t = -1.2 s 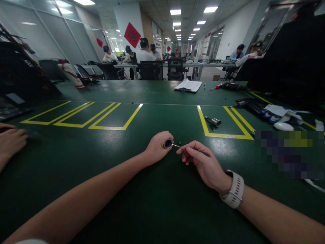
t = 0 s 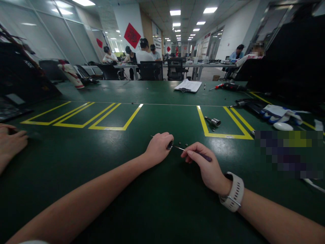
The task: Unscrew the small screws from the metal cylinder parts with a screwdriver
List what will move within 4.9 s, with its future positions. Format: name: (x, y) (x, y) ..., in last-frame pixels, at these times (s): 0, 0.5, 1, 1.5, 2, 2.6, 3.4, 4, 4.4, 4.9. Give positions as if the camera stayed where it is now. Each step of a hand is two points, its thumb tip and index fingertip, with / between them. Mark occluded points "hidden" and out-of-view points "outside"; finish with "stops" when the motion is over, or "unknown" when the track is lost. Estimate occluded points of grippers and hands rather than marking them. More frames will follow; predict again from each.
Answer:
purple-handled screwdriver: (194, 152) (199, 148) (197, 145) (198, 145) (199, 144) (183, 138) (179, 129) (196, 117) (210, 114) (212, 115)
metal cylinder part: (169, 144) (169, 144) (174, 146) (175, 145) (174, 143) (169, 138) (170, 137) (191, 126) (203, 122) (206, 119)
metal cylinder part: (215, 123) (215, 123) (215, 123) (215, 123) (215, 123) (215, 123) (215, 123) (215, 123) (215, 119) (213, 113)
left hand: (170, 143)/(171, 145) (174, 146)/(172, 144) (180, 154)/(177, 147) (183, 152)/(180, 140) (179, 142)/(179, 138) (169, 135)/(171, 131) (171, 136)/(172, 134) (173, 138)/(174, 135) stops
right hand: (188, 152)/(185, 155) (192, 146)/(190, 149) (190, 143)/(188, 142) (191, 143)/(189, 142) (191, 143)/(187, 140) (173, 143)/(173, 135) (175, 142)/(173, 137) (189, 127)/(190, 124) (201, 123)/(203, 121) (203, 122)/(206, 121)

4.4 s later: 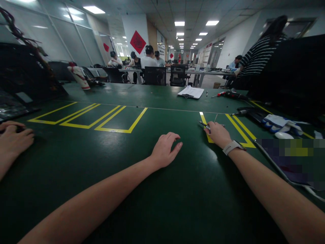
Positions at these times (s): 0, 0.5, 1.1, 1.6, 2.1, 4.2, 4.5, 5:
purple-handled screwdriver: (215, 121) (217, 121) (216, 122) (227, 125) (225, 124) (230, 107) (223, 116) (202, 144)
metal cylinder part: (220, 125) (221, 121) (210, 115) (189, 124) stops
metal cylinder part: (243, 112) (243, 112) (243, 112) (243, 112) (243, 112) hidden hidden (209, 150)
left hand: (181, 144)/(181, 140) (182, 143)/(181, 140) (182, 143)/(181, 140) (182, 143)/(181, 140) (182, 143)/(181, 140) (183, 144)/(183, 142) (185, 147)/(184, 144) (192, 160)/(194, 144)
right hand: (205, 129)/(208, 127) (207, 128)/(211, 127) (207, 132)/(210, 131) (222, 123)/(221, 124) (219, 123)/(218, 124) (223, 114)/(222, 110) unknown

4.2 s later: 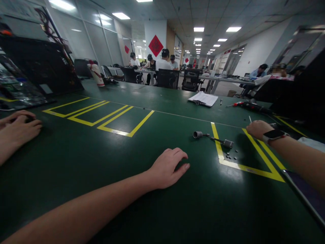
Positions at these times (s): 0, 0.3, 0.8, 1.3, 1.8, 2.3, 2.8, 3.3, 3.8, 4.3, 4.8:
purple-handled screwdriver: (251, 122) (243, 134) (214, 172) (222, 161) (211, 190) (200, 195) (200, 181) stops
metal cylinder part: hidden hidden (223, 183) (184, 175) (175, 163) (173, 167) (171, 164) (172, 164) (172, 162) (173, 165) (172, 164)
left hand: (188, 165)/(188, 162) (190, 170)/(190, 164) (197, 195)/(203, 173) (189, 180)/(193, 167) (181, 167)/(177, 159) (182, 170)/(176, 168) (183, 167)/(175, 166) (180, 163)/(174, 164) (179, 161)/(174, 163) (182, 168)/(175, 167) (180, 164)/(175, 166)

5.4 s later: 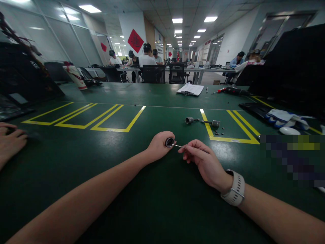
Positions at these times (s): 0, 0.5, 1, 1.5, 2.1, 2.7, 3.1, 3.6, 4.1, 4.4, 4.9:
purple-handled screwdriver: (191, 149) (192, 149) (192, 148) (192, 149) (193, 148) (198, 150) (194, 155) (192, 158) (195, 155) (196, 148) (196, 152)
right hand: (188, 147)/(187, 149) (189, 146)/(189, 149) (189, 146)/(188, 148) (188, 147)/(187, 150) (190, 145)/(190, 149) (194, 144)/(194, 149) (185, 152)/(183, 156) (182, 155)/(182, 161) (186, 151)/(185, 157) (191, 143)/(190, 149) (189, 148)/(187, 154)

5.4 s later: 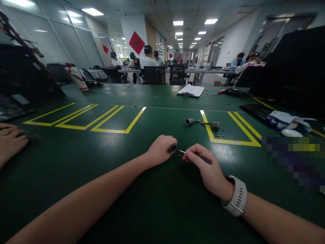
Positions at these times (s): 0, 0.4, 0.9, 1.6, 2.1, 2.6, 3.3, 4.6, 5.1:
right hand: (188, 151)/(186, 157) (191, 146)/(191, 152) (190, 148)/(190, 155) (190, 149)/(189, 155) (191, 147)/(191, 154) (192, 148)/(192, 155) (194, 147)/(193, 155) (188, 153)/(187, 161) (190, 147)/(188, 152)

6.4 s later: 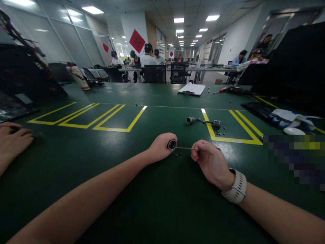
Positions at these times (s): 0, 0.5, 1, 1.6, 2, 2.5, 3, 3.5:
purple-handled screwdriver: (200, 149) (204, 150) (199, 144) (175, 196) (204, 237) (241, 173) (231, 195) (232, 191)
metal cylinder part: (172, 144) (172, 144) (170, 142) (157, 130) (162, 133) (176, 144) (173, 179) (178, 187)
left hand: (175, 146)/(174, 146) (175, 146)/(175, 146) (178, 145)/(174, 144) (160, 126)/(162, 132) (165, 129)/(166, 135) (180, 151)/(179, 144) (182, 198)/(188, 172) (179, 197)/(184, 175)
right hand: (197, 145)/(198, 150) (198, 141)/(201, 151) (191, 142)/(188, 141) (171, 208)/(161, 196) outside (230, 165)/(224, 178) (217, 180)/(223, 204) (217, 176)/(221, 197)

